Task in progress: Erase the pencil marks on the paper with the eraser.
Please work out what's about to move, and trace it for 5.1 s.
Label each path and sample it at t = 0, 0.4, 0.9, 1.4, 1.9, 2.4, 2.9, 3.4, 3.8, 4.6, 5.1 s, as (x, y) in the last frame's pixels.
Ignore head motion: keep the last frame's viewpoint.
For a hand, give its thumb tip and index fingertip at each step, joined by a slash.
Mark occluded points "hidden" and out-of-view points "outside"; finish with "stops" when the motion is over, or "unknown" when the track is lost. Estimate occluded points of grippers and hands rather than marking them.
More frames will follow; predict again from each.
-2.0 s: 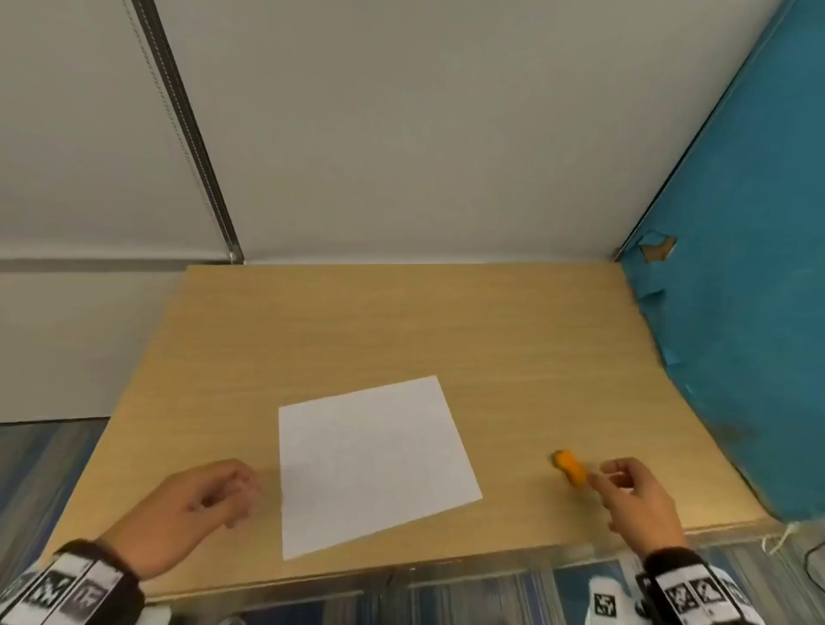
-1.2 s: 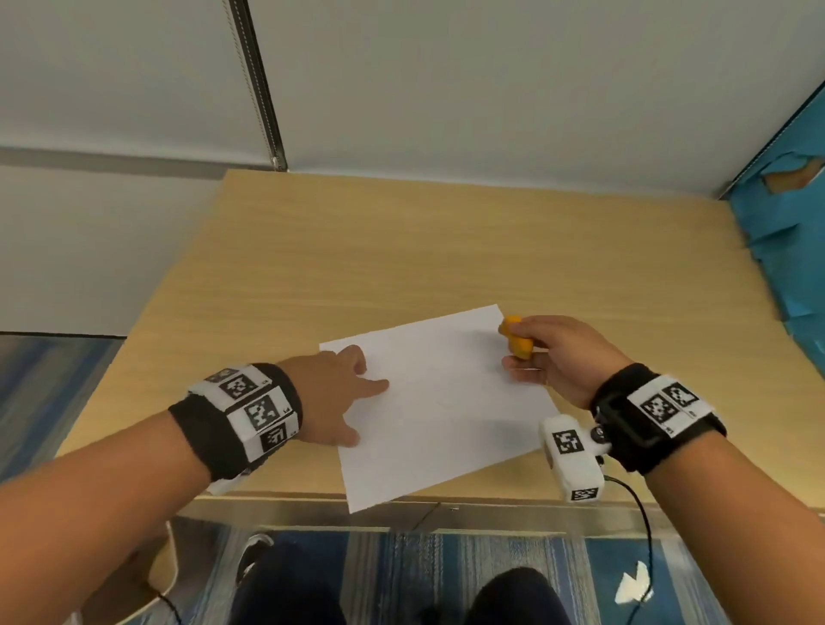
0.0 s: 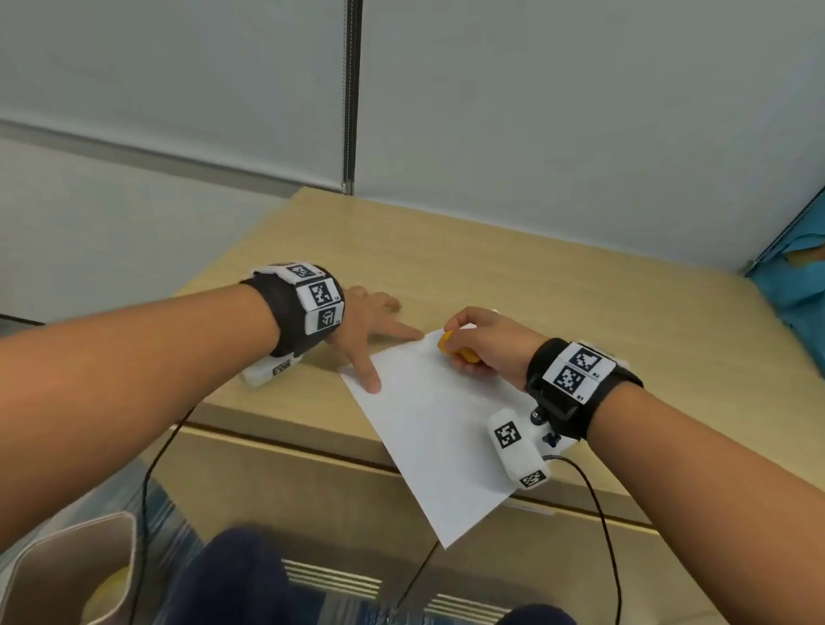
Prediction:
orange eraser: (458, 347) (446, 347) (421, 349) (425, 343) (429, 344) (414, 347) (398, 375) (421, 340) (403, 368) (454, 342) (474, 322)
left hand: (377, 387)/(420, 330) (377, 403)/(424, 334) (377, 403)/(421, 335) (372, 407)/(421, 331) (373, 409)/(422, 333) (372, 410)/(419, 334) (372, 407)/(417, 335) (373, 409)/(420, 331) (373, 407)/(419, 333) (381, 395)/(424, 318) (378, 403)/(424, 317)
right hand: (447, 344)/(449, 336) (431, 356)/(437, 344) (405, 359)/(414, 348) (415, 349)/(431, 341) (419, 346)/(431, 340) (400, 352)/(424, 349) (386, 383)/(412, 378) (408, 345)/(431, 344) (392, 377)/(417, 371) (441, 353)/(444, 345) (461, 324)/(474, 326)

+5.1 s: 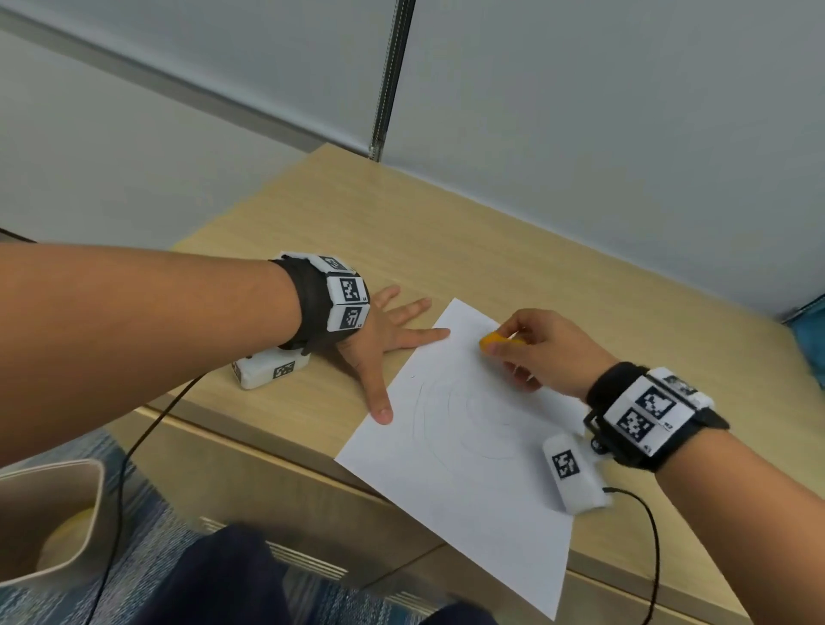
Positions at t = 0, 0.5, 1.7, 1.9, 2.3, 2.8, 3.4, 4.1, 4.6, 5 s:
orange eraser: (500, 343) (447, 346) (434, 390) (445, 382) (447, 384) (446, 384) (427, 388) (431, 394) (444, 371) (450, 357)
left hand: (379, 423)/(444, 326) (379, 423)/(445, 327) (377, 424)/(443, 330) (378, 422)/(444, 331) (391, 384)/(435, 332) (410, 380)/(439, 331) (392, 421)/(455, 333) (384, 427)/(459, 336) stops
right hand: (485, 343)/(499, 346) (430, 350)/(445, 347) (418, 405)/(427, 389) (429, 393)/(439, 379) (428, 394)/(438, 380) (427, 394)/(438, 381) (413, 397)/(420, 382) (416, 406)/(425, 393) (428, 384)/(441, 373) (435, 370)/(446, 360)

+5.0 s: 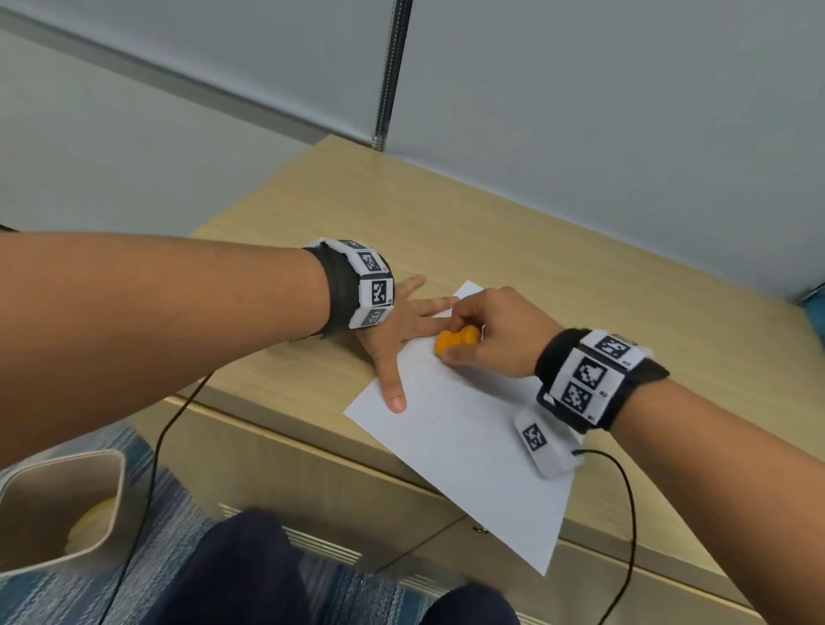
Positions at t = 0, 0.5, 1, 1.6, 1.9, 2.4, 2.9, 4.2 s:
white sheet of paper: (472, 412) (472, 412) (472, 412) (472, 412) (472, 412) (472, 412) (470, 411) (482, 399)
orange eraser: (458, 339) (447, 380) (451, 362) (440, 355) (437, 367) (465, 333) (488, 336) (430, 342)
left hand: (396, 407)/(468, 321) (396, 404)/(468, 322) (395, 406)/(467, 321) (397, 408)/(462, 335) (398, 406)/(460, 344) (397, 408)/(467, 321) (396, 398)/(452, 309) (403, 391)/(440, 319)
right hand: (443, 352)/(454, 343) (436, 397)/(443, 383) (434, 379)/(448, 368) (425, 370)/(440, 362) (421, 379)/(435, 370) (446, 347)/(461, 341) (475, 341)/(488, 340) (405, 355)/(418, 342)

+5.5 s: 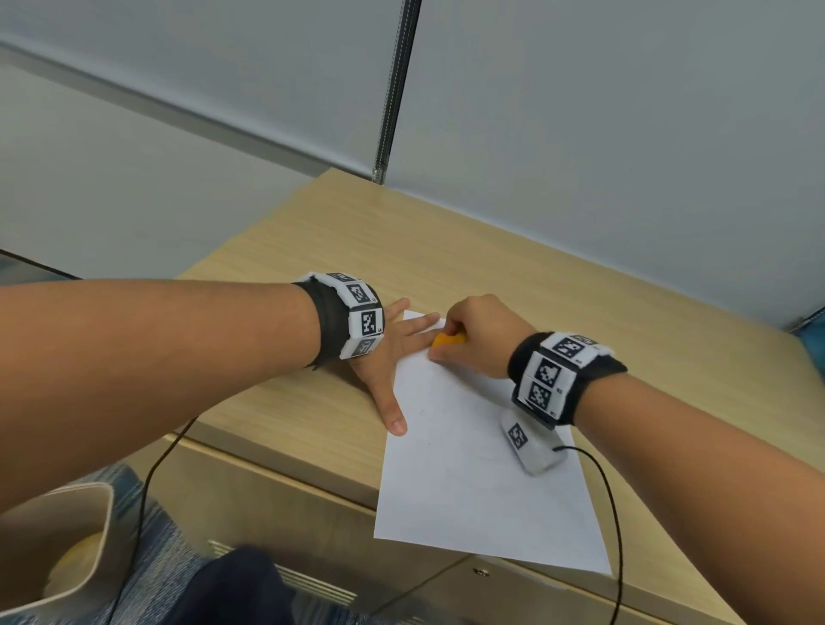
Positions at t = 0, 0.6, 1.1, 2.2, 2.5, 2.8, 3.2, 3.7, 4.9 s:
orange eraser: (449, 340) (431, 370) (463, 330) (493, 362) (492, 365) (491, 366) (443, 385) (446, 380) (472, 345)
left hand: (397, 429)/(445, 329) (394, 429)/(442, 333) (396, 430)/(444, 328) (431, 460)/(471, 379) (431, 417)/(440, 332) (421, 424)/(450, 332) (415, 433)/(460, 338) (412, 432)/(457, 343) (411, 435)/(458, 334)
right hand: (430, 354)/(451, 347) (412, 386)/(435, 378) (443, 332)/(470, 339) (472, 370)/(494, 371) (473, 370)/(494, 372) (471, 372)/(491, 372) (420, 401)/(435, 387) (425, 395)/(437, 382) (448, 352)/(470, 350)

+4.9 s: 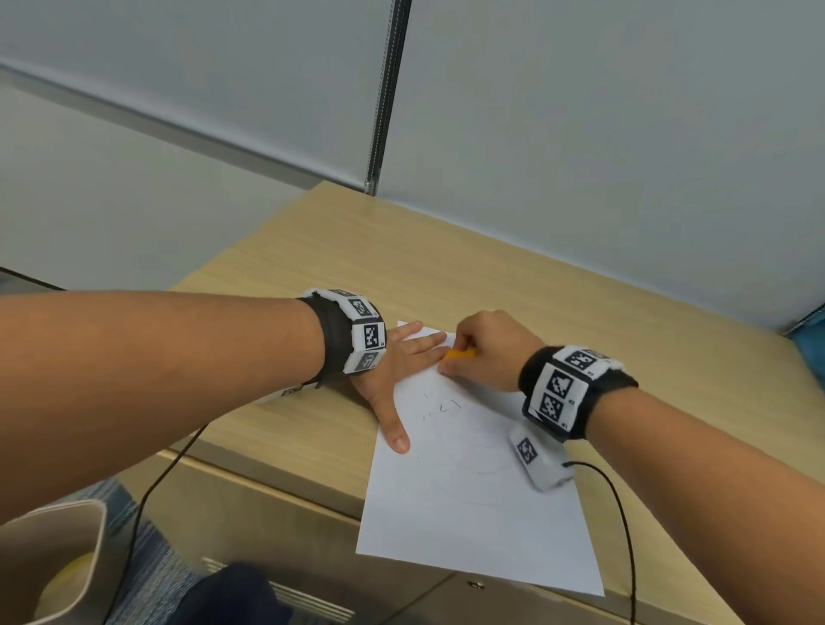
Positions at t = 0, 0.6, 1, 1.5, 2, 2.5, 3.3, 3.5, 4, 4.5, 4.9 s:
white sheet of paper: (469, 447) (468, 445) (472, 443) (472, 444) (472, 444) (496, 442) (467, 428) stops
orange eraser: (462, 353) (469, 358) (446, 348) (413, 381) (429, 347) (493, 366) (453, 361) (409, 388) (404, 369) (410, 354) (420, 340)
left hand: (401, 445)/(449, 343) (402, 436)/(441, 338) (387, 425)/(429, 332) (389, 422)/(426, 340) (389, 422)/(427, 331) (419, 423)/(414, 338) (374, 406)/(423, 328) (365, 414)/(426, 337) (368, 410)/(423, 339) (368, 412)/(430, 329) (368, 408)/(430, 323)
right hand: (438, 361)/(460, 358) (447, 365)/(470, 361) (424, 359)/(440, 351) (392, 399)/(407, 381) (407, 358)/(430, 357) (478, 369)/(499, 380) (439, 372)/(435, 352) (394, 404)/(397, 382) (388, 379)/(400, 366) (396, 364)/(405, 357) (403, 350)/(423, 354)

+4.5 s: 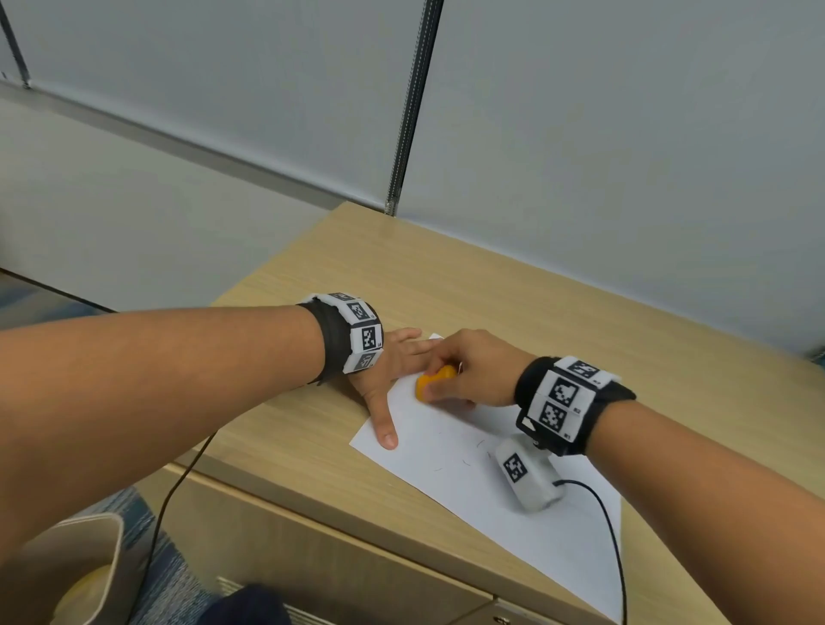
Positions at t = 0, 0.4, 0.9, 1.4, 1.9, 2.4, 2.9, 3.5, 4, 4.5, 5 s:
white sheet of paper: (496, 463) (496, 463) (496, 463) (496, 463) (496, 463) (500, 459) (505, 448) (509, 454) stops
orange eraser: (436, 380) (446, 366) (447, 375) (435, 379) (451, 366) (474, 390) (503, 402) (466, 398) (447, 408) (464, 380) (453, 407)
left hand: (394, 438)/(455, 354) (395, 434)/(454, 348) (393, 437)/(450, 348) (393, 436)/(452, 350) (392, 436)/(449, 347) (399, 443)/(439, 345) (438, 477)/(426, 388) (410, 451)/(459, 365) stops
right hand: (422, 390)/(431, 382) (429, 376)/(448, 379) (432, 383)/(451, 382) (421, 391)/(433, 386) (434, 377)/(450, 375) (463, 392)/(478, 391) (500, 398)/(498, 400) (446, 405)/(455, 392) (429, 423)/(439, 408) (444, 396)/(456, 383) (434, 421)/(446, 410)

